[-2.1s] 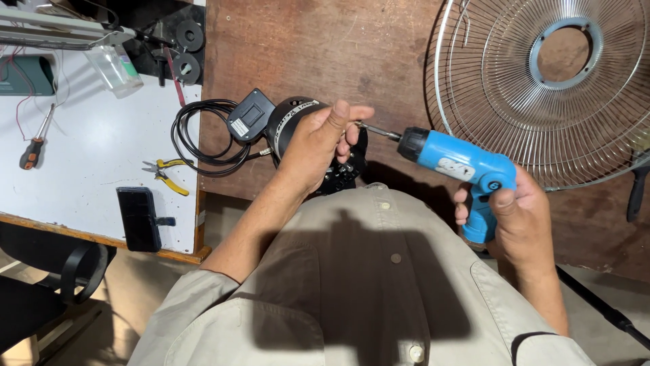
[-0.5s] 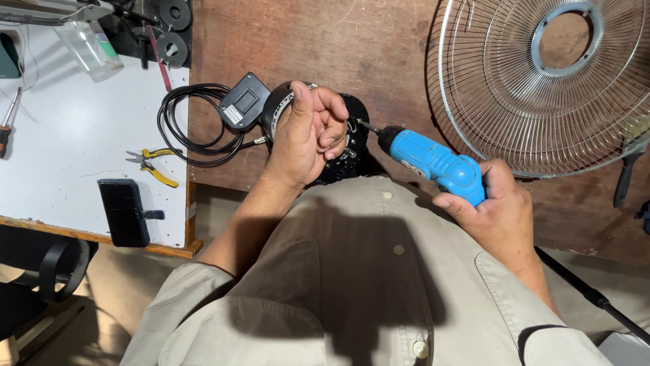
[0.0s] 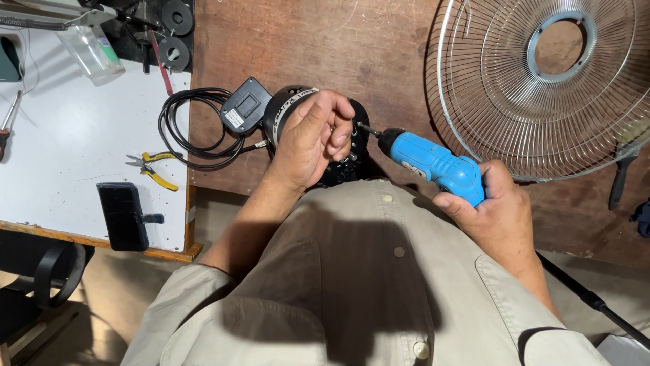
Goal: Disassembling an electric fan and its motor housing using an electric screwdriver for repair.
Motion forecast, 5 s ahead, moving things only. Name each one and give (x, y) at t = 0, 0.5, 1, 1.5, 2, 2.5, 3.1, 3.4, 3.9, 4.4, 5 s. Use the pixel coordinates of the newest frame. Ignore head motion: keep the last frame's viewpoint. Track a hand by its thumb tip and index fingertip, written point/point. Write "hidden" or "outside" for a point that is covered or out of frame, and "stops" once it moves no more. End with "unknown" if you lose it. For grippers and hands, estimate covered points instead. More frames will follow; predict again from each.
blue electric screwdriver: (433, 164) (434, 163) (475, 177) (471, 177) (463, 166) (457, 191) (426, 184) (424, 182) (417, 186) (416, 187) (433, 190)
left hand: (324, 94)/(350, 115) (352, 111)/(363, 107) (361, 115)/(377, 104) (363, 103)/(374, 110) (365, 101)/(372, 98) (297, 47)/(355, 44) (299, 53)/(356, 48) (304, 60)/(361, 55) (310, 73)/(366, 67) (335, 78)/(363, 68) (349, 109)/(366, 103)
right hand: (437, 200)/(476, 185) (439, 193)/(470, 188) (501, 217)/(500, 197) (495, 228)/(498, 198) (490, 210)/(477, 176) (475, 230)/(482, 206) (434, 217)/(459, 206) (432, 215)/(468, 208) (426, 224)/(469, 203) (422, 228)/(471, 206) (444, 225)/(473, 207)

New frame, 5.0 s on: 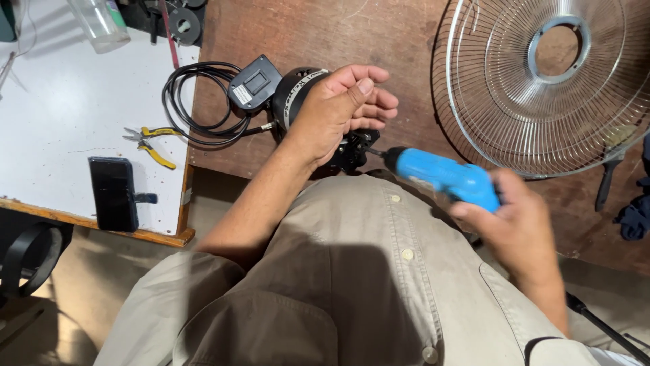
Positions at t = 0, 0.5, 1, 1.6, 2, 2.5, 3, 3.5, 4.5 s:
blue electric screwdriver: (442, 176) (473, 162) (457, 159) (501, 162) (428, 177) (414, 176) (419, 178) stops
fan motor with black faceplate and shaft: (353, 139) (353, 139) (353, 139) (366, 126) (350, 114) stops
black plastic motor housing: (292, 97) (292, 97) (292, 97) (300, 100) (308, 138) (308, 146) (314, 150) stops
left hand: (372, 82)/(386, 80) (369, 80)/(382, 70) (376, 81)/(369, 84) (372, 118)/(371, 71) (331, 85)/(344, 60) (334, 88)/(347, 63) (340, 88)/(349, 63) stops
right hand: (452, 210)/(479, 194) (493, 213)/(508, 184) (462, 213)/(501, 182) (531, 209)/(526, 179) (443, 216)/(468, 187) (429, 218)/(461, 186) (436, 223)/(469, 191) (439, 216)/(473, 188) (435, 219)/(463, 176)

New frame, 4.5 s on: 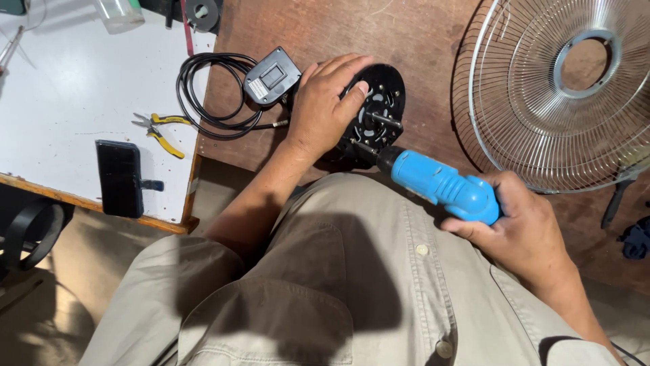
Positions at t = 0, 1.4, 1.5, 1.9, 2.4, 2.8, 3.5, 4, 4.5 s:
blue electric screwdriver: (439, 183) (457, 173) (456, 173) (447, 180) (458, 182) (454, 184) (452, 182) (452, 173) (458, 176)
fan motor with black faceplate and shaft: (372, 115) (379, 108) (380, 109) (379, 110) (382, 116) (383, 115) (381, 114) (378, 111) (383, 124)
black plastic motor housing: (333, 150) (302, 99) (302, 99) (301, 99) (307, 95) (306, 96) (303, 98) (299, 100) (306, 101)
left hand: (363, 85)/(373, 60) (375, 75)/(380, 51) (377, 75)/(383, 53) (376, 76)/(383, 52) (381, 87)/(388, 62) (380, 86)/(387, 62) (376, 84)/(383, 61) (371, 79)/(378, 55) (381, 96)/(389, 72)
right hand: (449, 231)/(481, 189) (475, 209)/(482, 159) (461, 206)/(478, 158) (451, 218)/(474, 162) (481, 218)/(486, 167) (467, 225)/(499, 212) (466, 225)/(509, 211) (465, 213)/(509, 205) (477, 204)/(477, 198)

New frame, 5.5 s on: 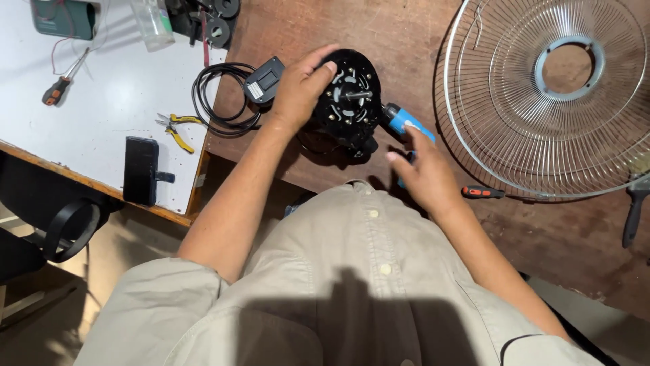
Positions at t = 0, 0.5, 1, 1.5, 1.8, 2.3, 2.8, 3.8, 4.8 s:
fan motor with black faceplate and shaft: (348, 97) (360, 109) (358, 107) (351, 88) (352, 86) (341, 104) (335, 94) (320, 75) (335, 94)
black plastic motor housing: (318, 110) (336, 119) (338, 109) (319, 96) (323, 94) (313, 112) (309, 97) (296, 90) (297, 109)
left hand: (333, 63)/(339, 44) (345, 79)/(332, 68) (358, 139)/(325, 73) (338, 104)/(326, 45) (342, 107)/(317, 46) (322, 114)/(311, 74) (332, 128)/(328, 91) (312, 123)/(260, 50) (308, 140)/(275, 68)
right hand: (390, 156)/(405, 126) (372, 142)/(376, 124) (370, 146)/(368, 129) (370, 132)/(367, 122) (365, 120)/(354, 121) (355, 134)/(364, 148) (351, 119)/(352, 141) (335, 102)/(341, 88) (355, 84)/(354, 86)

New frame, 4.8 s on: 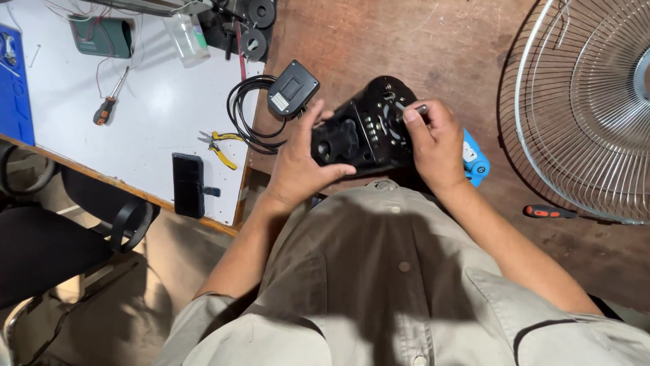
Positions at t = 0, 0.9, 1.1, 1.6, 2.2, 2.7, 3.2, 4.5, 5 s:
fan motor with black faceplate and shaft: (386, 123) (341, 145) (340, 149) (342, 151) (345, 132) (352, 131) (365, 141) (427, 98) (423, 62)
black plastic motor housing: (343, 140) (298, 168) (295, 174) (295, 180) (303, 160) (313, 158) (326, 151) (364, 152) (348, 141)
left hand: (357, 174)/(320, 100) (328, 201)/(303, 130) (325, 204)/(306, 134) (335, 201)/(312, 139) (340, 180)/(309, 114) (339, 183)/(318, 112) (347, 189)/(324, 122) (373, 192)/(339, 119) (339, 168)/(319, 110)
right hand: (409, 109)/(407, 110) (351, 142)/(363, 140) (351, 146)/(361, 142) (360, 147)/(370, 143) (362, 119)/(375, 118) (369, 119)/(379, 119) (386, 131)/(395, 132) (486, 73)/(480, 96) (481, 25)/(481, 54)

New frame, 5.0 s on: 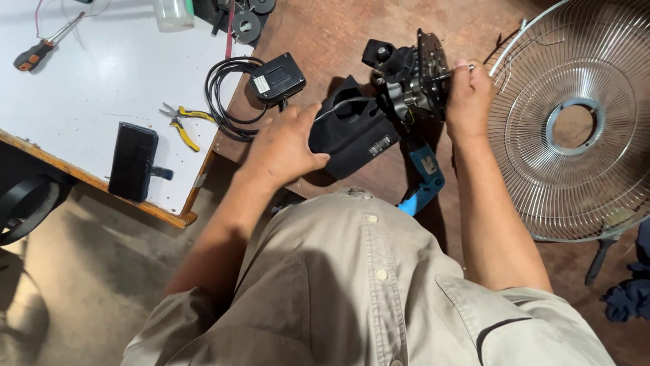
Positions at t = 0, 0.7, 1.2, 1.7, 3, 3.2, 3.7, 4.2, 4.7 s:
fan motor with black faceplate and shaft: (414, 79) (397, 53) (389, 46) (389, 46) (375, 79) (374, 118) (368, 167) (357, 171) (355, 170)
black plastic motor housing: (351, 132) (327, 95) (329, 100) (517, 6) outside outside hidden hidden hidden
left hand: (329, 160)/(317, 102) (309, 90)/(300, 98) (334, 123)/(315, 69) (297, 133)/(299, 123) (355, 92)/(346, 81) (338, 145)/(337, 118) (347, 181)/(334, 152) (327, 152)/(322, 140) (317, 147)/(319, 142)
right hand: (462, 61)/(459, 84) (441, 33)/(445, 57) (372, 123)/(369, 127) (527, 36)/(519, 49) (414, 50)/(408, 59) (407, 99)/(397, 120) (379, 151)/(363, 163) (361, 170)/(353, 176) (365, 183)/(357, 186)

